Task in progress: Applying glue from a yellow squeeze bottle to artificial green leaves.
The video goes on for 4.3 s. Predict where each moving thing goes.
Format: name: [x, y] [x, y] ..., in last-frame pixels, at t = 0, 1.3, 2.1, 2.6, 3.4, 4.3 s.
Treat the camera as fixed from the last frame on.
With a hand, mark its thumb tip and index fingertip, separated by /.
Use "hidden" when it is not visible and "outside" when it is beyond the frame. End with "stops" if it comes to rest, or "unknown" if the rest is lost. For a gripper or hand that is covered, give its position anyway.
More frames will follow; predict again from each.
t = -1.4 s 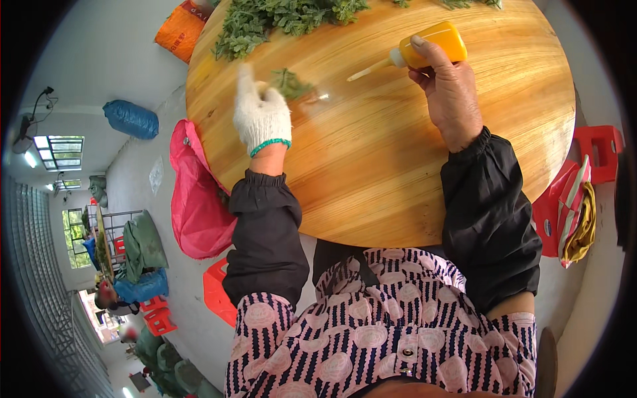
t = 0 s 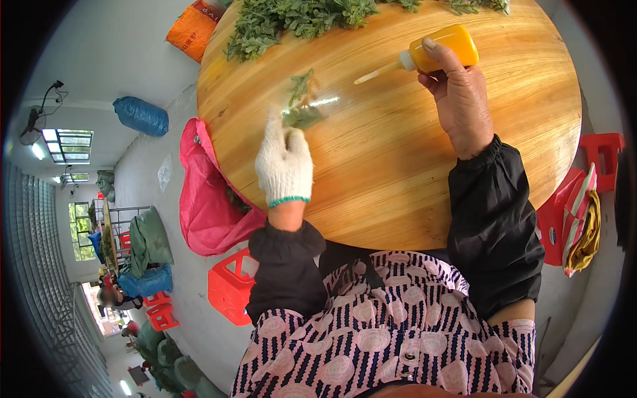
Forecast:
yellow squeeze glue bottle: [440, 51] [375, 79] [352, 85] [358, 86] [373, 90] [428, 57]
artificial green leaf sprig: [302, 116] [312, 112] [312, 111] [312, 111] [313, 111] [216, 164]
left hand: [292, 132]/[275, 112] [314, 121]/[287, 99] [314, 119]/[287, 97] [314, 120]/[289, 99] [313, 120]/[290, 99] [225, 169]/[204, 162]
right hand: [432, 44]/[427, 44] [346, 99]/[362, 68] [326, 109]/[344, 67] [327, 112]/[346, 73] [339, 116]/[361, 77] [420, 49]/[414, 46]

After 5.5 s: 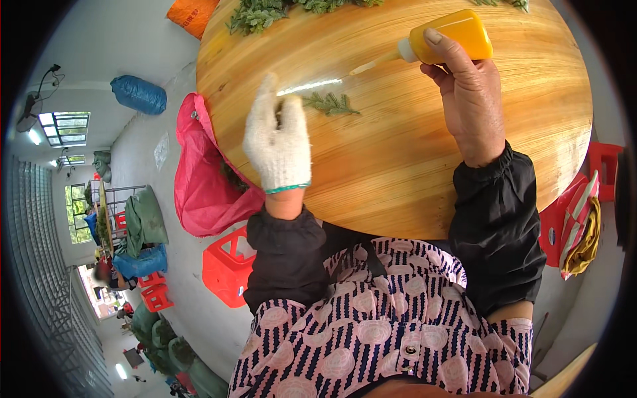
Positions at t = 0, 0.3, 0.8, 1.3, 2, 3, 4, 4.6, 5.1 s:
yellow squeeze glue bottle: [447, 40] [436, 46] [418, 53] [414, 57] [407, 71] [399, 72] [423, 53] [430, 55] [431, 53]
artificial green leaf sprig: [330, 104] [341, 113] [342, 116] [348, 114] [343, 102] [343, 104] [358, 104] stops
left hand: [293, 103]/[273, 82] [332, 111]/[312, 77] [325, 124]/[318, 100] [332, 115]/[323, 91] [342, 111]/[318, 82] [338, 114]/[311, 80] [347, 109]/[336, 75] [351, 111]/[347, 77] [353, 111]/[349, 80]
right hand: [438, 37]/[430, 32] [422, 46]/[417, 40] [394, 64]/[395, 59] [388, 69]/[392, 61] [375, 96]/[389, 59] [369, 95]/[382, 63] [390, 76]/[401, 51] [396, 83]/[407, 43] [398, 78]/[408, 39]

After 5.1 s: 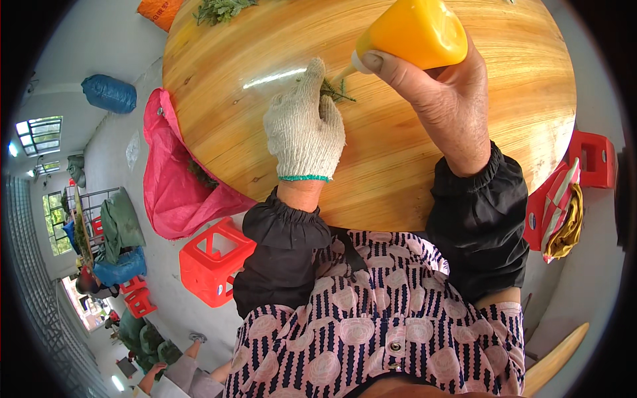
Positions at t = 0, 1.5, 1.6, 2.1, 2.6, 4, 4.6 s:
yellow squeeze glue bottle: [413, 36] [441, 34] [453, 30] [466, 25] [462, 23] [399, 37] [395, 37]
artificial green leaf sprig: [334, 92] [334, 89] [331, 88] [249, 116] hidden hidden hidden
left hand: [324, 99]/[320, 67] [324, 99]/[317, 68] [324, 100]/[314, 65] [256, 126]/[228, 102] [191, 106]/[173, 89] [298, 109]/[279, 73] [299, 110]/[286, 77]
right hand: [375, 61]/[387, 21] [410, 42]/[420, 8] [430, 37]/[432, 5] [464, 16]/[454, 13] [465, 14]/[457, 16] [368, 59]/[372, 44] [358, 62]/[369, 39]

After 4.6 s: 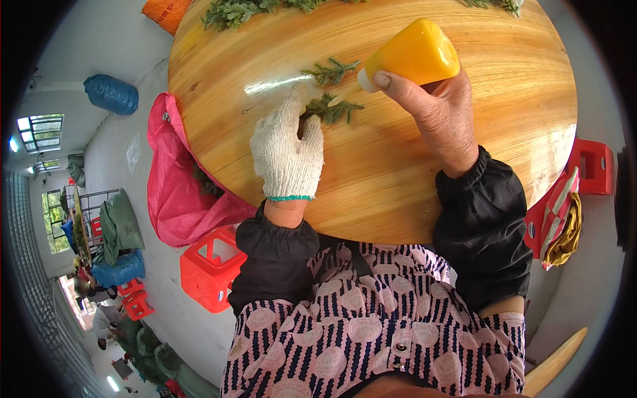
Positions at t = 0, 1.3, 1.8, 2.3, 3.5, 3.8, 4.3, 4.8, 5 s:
yellow squeeze glue bottle: [412, 57] [458, 48] [473, 43] [477, 43] [460, 46] [448, 52] [430, 59] [436, 56] [443, 55]
artificial green leaf sprig: [331, 109] [331, 109] [184, 169] hidden hidden hidden hidden hidden hidden
artificial green leaf sprig: [331, 72] [331, 72] [331, 72] [331, 72] [357, 94] stops
left hand: [310, 122]/[298, 88] [305, 122]/[299, 94] [185, 186]/[170, 177] [277, 81]/[267, 58] [343, 100]/[328, 61] [349, 105]/[337, 64] [350, 104]/[341, 65] stops
right hand: [376, 81]/[386, 57] [437, 58]/[433, 53] [467, 37]/[459, 31] [469, 34]/[460, 31] [439, 50]/[433, 46] [412, 66]/[415, 53] [396, 80]/[406, 53] [398, 77]/[409, 53] [407, 76]/[417, 51]

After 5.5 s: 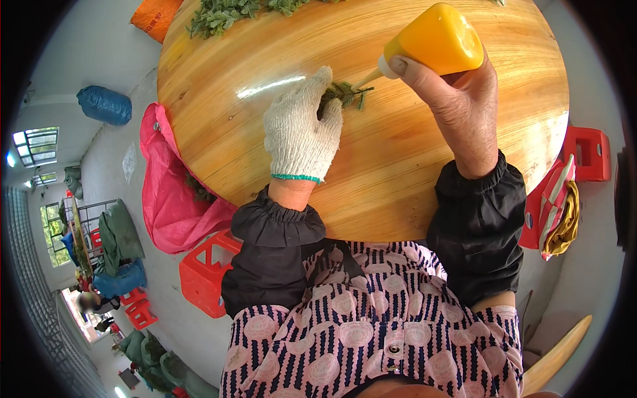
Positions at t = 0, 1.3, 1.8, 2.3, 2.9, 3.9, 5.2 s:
yellow squeeze glue bottle: [435, 43] [487, 33] [449, 37] [434, 32] [445, 26] [358, 48] [374, 44]
left hand: [332, 101]/[328, 76] [328, 97]/[328, 70] [176, 168]/[172, 161] [281, 7]/[258, 3] [277, 100]/[272, 67] [302, 96]/[274, 63] [301, 92]/[285, 64]
right hand: [396, 63]/[412, 38] [478, 27]/[470, 24] [445, 28]/[440, 29] [429, 23]/[424, 24] [439, 20]/[430, 19] [320, 76]/[338, 39] [331, 74]/[355, 33]

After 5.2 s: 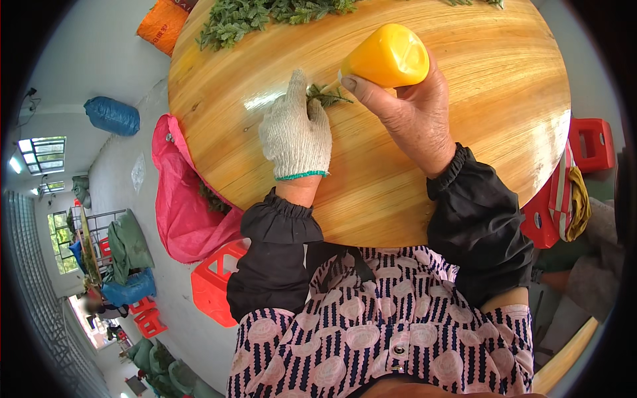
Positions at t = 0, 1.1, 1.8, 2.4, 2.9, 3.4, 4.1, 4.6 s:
yellow squeeze glue bottle: [386, 58] [421, 58] [444, 45] [422, 43] [420, 39] [425, 43] [370, 81] [362, 79]
artificial green leaf sprig: [325, 96] [327, 96] [267, 97] hidden hidden hidden hidden hidden
left hand: [314, 104]/[298, 76] [312, 103]/[299, 77] [256, 116]/[233, 97] [219, 81]/[205, 68] [258, 42]/[240, 28] [270, 134]/[264, 99] [312, 124]/[283, 99] [312, 125]/[289, 103]
right hand: [346, 87]/[367, 47] [384, 75]/[405, 44] [439, 35]/[432, 36] [414, 36]/[413, 38] [412, 36]/[409, 37] [417, 41]/[411, 39] [336, 112]/[350, 69] [331, 114]/[345, 65]

